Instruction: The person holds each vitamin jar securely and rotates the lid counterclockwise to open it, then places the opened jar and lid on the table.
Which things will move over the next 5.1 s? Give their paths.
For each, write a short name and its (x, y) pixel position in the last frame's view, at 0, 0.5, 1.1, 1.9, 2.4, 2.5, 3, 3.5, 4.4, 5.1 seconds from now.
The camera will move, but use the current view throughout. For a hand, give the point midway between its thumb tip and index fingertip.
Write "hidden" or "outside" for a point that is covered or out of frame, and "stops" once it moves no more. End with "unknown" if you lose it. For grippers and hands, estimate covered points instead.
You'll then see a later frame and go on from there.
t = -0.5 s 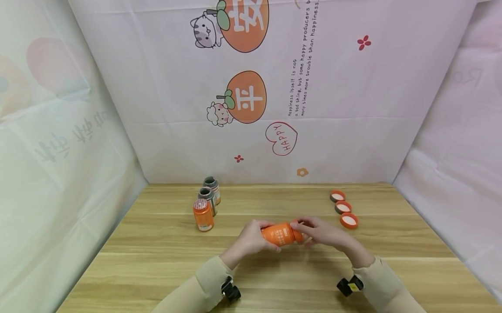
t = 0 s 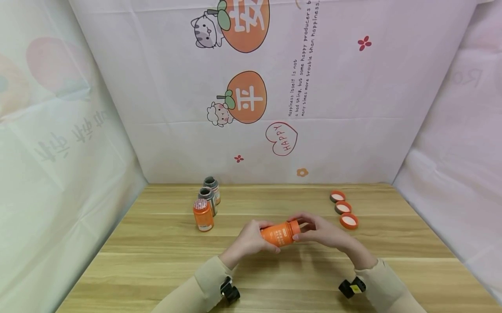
orange vitamin jar: (276, 235) (276, 236) (275, 236) (276, 234) (271, 231) (270, 231) (262, 229) (255, 228) (241, 226) (230, 227)
orange jar lid: (296, 230) (296, 230) (297, 229) (300, 225) (302, 226) (303, 225) (305, 225) (308, 227) (315, 230) (324, 231)
left hand: (283, 240) (284, 240) (283, 239) (284, 239) (279, 236) (277, 236) (271, 232) (263, 231) (249, 227) (238, 228)
right hand: (295, 229) (297, 232) (297, 232) (302, 227) (305, 226) (305, 225) (306, 224) (310, 226) (316, 228) (324, 229)

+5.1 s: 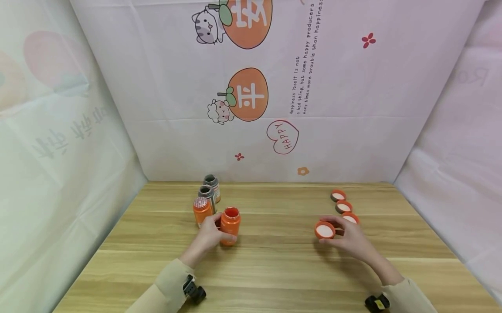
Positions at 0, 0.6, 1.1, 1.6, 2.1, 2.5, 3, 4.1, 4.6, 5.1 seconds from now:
orange vitamin jar: (230, 226) (220, 227) (215, 229) (209, 229) (205, 231) (203, 232) (199, 231) stops
orange jar lid: (325, 230) (335, 233) (340, 234) (347, 235) (352, 237) (356, 238) stops
left hand: (238, 228) (229, 229) (224, 230) (219, 230) (213, 231) (210, 233) (206, 233) stops
right hand: (325, 229) (335, 231) (340, 234) (348, 234) (354, 237) (358, 238) (361, 238) (365, 237) stops

